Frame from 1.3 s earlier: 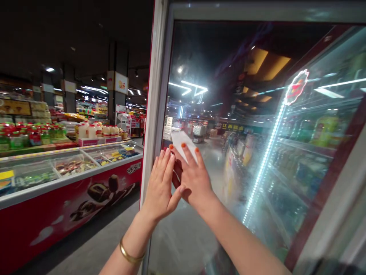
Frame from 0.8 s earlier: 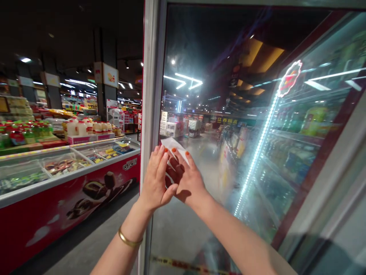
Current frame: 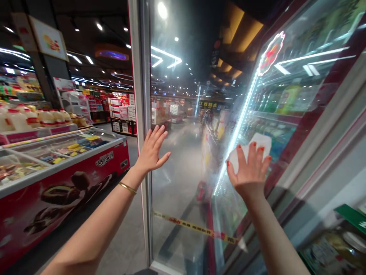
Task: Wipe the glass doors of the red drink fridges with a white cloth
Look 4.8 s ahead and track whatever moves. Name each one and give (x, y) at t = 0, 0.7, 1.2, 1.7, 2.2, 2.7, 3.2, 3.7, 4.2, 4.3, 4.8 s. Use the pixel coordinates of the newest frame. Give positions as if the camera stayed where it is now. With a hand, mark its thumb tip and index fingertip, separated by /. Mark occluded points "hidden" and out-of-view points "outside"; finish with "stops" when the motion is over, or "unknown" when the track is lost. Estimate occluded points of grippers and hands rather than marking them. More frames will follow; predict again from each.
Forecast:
white cloth: (250, 154) (240, 143) (252, 156) (216, 173) (182, 172) (171, 175) (152, 182) (150, 187) (194, 193) (229, 173) (233, 140)
glass fridge door: (209, 157) (204, 153) (192, 153) (192, 166) (188, 166) (201, 171) (205, 177) (206, 178) (203, 177) (207, 179) (206, 176)
left hand: (169, 152)/(166, 132) (185, 154)/(176, 136) (188, 169)/(176, 148) (185, 178)/(177, 158) (146, 196)/(133, 174) (147, 197)/(134, 173) (132, 209)/(129, 186) (124, 220)/(128, 198) (165, 190)/(165, 172) (173, 181)/(175, 163) (184, 162)/(184, 141)
right hand: (224, 161)/(233, 144) (220, 156)/(226, 139) (237, 164)/(251, 146) (209, 182)/(214, 166) (176, 188)/(172, 170) (162, 191)/(153, 177) (149, 196)/(132, 185) (145, 199)/(132, 186) (185, 193)/(187, 181) (198, 179)/(208, 166) (206, 161)/(211, 141)

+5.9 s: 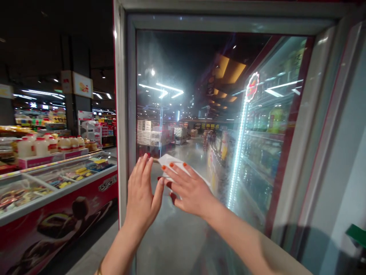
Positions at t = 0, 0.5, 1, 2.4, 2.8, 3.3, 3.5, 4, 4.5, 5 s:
white cloth: (178, 169) (199, 165) (251, 173) (256, 225) (218, 243) (222, 248) (235, 211) (230, 212) (228, 177) (205, 156)
glass fridge door: (206, 195) (203, 200) (201, 199) (193, 196) (193, 191) (195, 194) (195, 193) (201, 194) stops
left hand: (162, 178)/(153, 157) (177, 183)/(175, 163) (198, 180)/(200, 162) (178, 216)/(182, 195) (177, 235)/(183, 213) (161, 242)/(162, 216) (158, 243)/(158, 217) (154, 246)/(152, 218) (148, 244)/(142, 217) (149, 217)/(141, 194)
right hand: (172, 187)/(161, 172) (193, 179)/(188, 162) (230, 178)/(234, 160) (232, 223)/(245, 209) (204, 244)/(206, 225) (207, 247)/(209, 231) (208, 219)/(220, 204) (203, 219)/(214, 204) (201, 191)/(207, 173) (183, 176)/(184, 156)

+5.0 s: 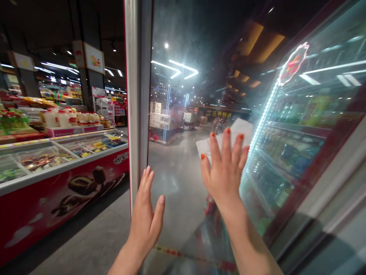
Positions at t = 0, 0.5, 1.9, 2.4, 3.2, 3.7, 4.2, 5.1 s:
white cloth: (225, 142) (182, 118) (277, 183) (255, 181) (267, 186) (229, 163) (232, 167) (201, 164)
glass fridge door: (217, 180) (220, 182) (213, 179) (210, 178) (211, 180) (212, 176) (207, 171) (204, 174)
left hand: (161, 195)/(153, 173) (157, 196)/(146, 175) (214, 192)/(223, 171) (226, 194)/(238, 174) (186, 205)/(185, 181) (182, 205)/(180, 180) (172, 207)/(167, 179) (160, 207)/(152, 178)
right hand: (197, 161)/(202, 140) (166, 145)/(162, 122) (245, 191)/(267, 177) (242, 196)/(260, 180) (244, 195)/(263, 179) (214, 177)/(228, 160) (210, 177)/(227, 161) (178, 180)/(183, 161)

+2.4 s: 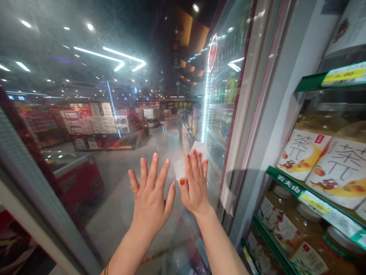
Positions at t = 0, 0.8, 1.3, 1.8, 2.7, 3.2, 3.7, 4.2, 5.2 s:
white cloth: (192, 160) (202, 161) (165, 153) (169, 156) (138, 164) (149, 161) (182, 157) (177, 168) (170, 175)
glass fridge door: (146, 176) (155, 176) (156, 171) (146, 169) (137, 174) (151, 172) (149, 171) (151, 169) (158, 168)
left hand: (169, 183)/(168, 162) (132, 213)/(118, 190) (129, 214)/(115, 191) (112, 224)/(96, 196) (89, 235)/(67, 206) (104, 217)/(81, 195) (130, 200)/(90, 186) (140, 194)/(98, 176) (150, 191)/(124, 173)
right hand: (187, 178)/(193, 159) (189, 176)/(196, 157) (157, 172)/(160, 151) (154, 172)/(162, 152) (120, 190)/(113, 168) (132, 184)/(129, 163) (165, 175)/(173, 155) (169, 183)/(169, 162) (167, 191)/(162, 174)

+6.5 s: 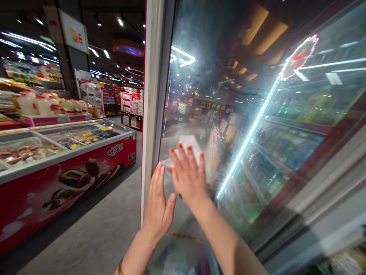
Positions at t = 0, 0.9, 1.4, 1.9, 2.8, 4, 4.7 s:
white cloth: (183, 154) (263, 170) (262, 180) (266, 173) (253, 185) (219, 203) (214, 198)
glass fridge door: (226, 168) (223, 166) (228, 168) (228, 169) (225, 158) (217, 160) (211, 184)
left hand: (172, 192)/(162, 168) (201, 184)/(194, 159) (224, 190)/(229, 166) (218, 191)/(228, 168) (207, 198)/(213, 172) (189, 182)/(191, 170) (174, 200)/(176, 197)
right hand: (175, 171)/(172, 153) (235, 182)/(258, 169) (237, 189)/(259, 174) (238, 185)/(264, 169) (218, 197)/(235, 181) (211, 205)/(214, 195) unknown

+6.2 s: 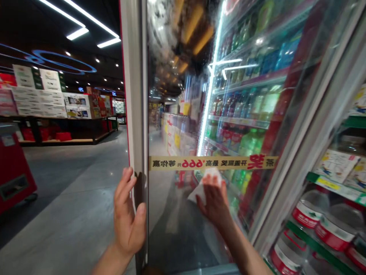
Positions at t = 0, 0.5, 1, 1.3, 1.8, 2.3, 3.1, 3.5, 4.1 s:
white cloth: (207, 187) (246, 201) (254, 169) (264, 183) (249, 186) (238, 192) (219, 201) (233, 226) (228, 206)
glass fridge door: (214, 95) (208, 109) (221, 109) (224, 109) (215, 121) (211, 115) (203, 123) (204, 122) (209, 126)
left hand: (143, 201)/(135, 179) (188, 191)/(194, 174) (225, 187)/(234, 168) (223, 187)/(232, 169) (194, 193)/(202, 172) (168, 204)/(173, 184) (167, 227)/(163, 203) (175, 224)/(173, 202) (208, 223)/(217, 205)
right hand: (201, 191)/(199, 175) (232, 199)/(249, 187) (241, 181)/(254, 167) (244, 187)/(264, 178) (230, 194)/(248, 184) unknown

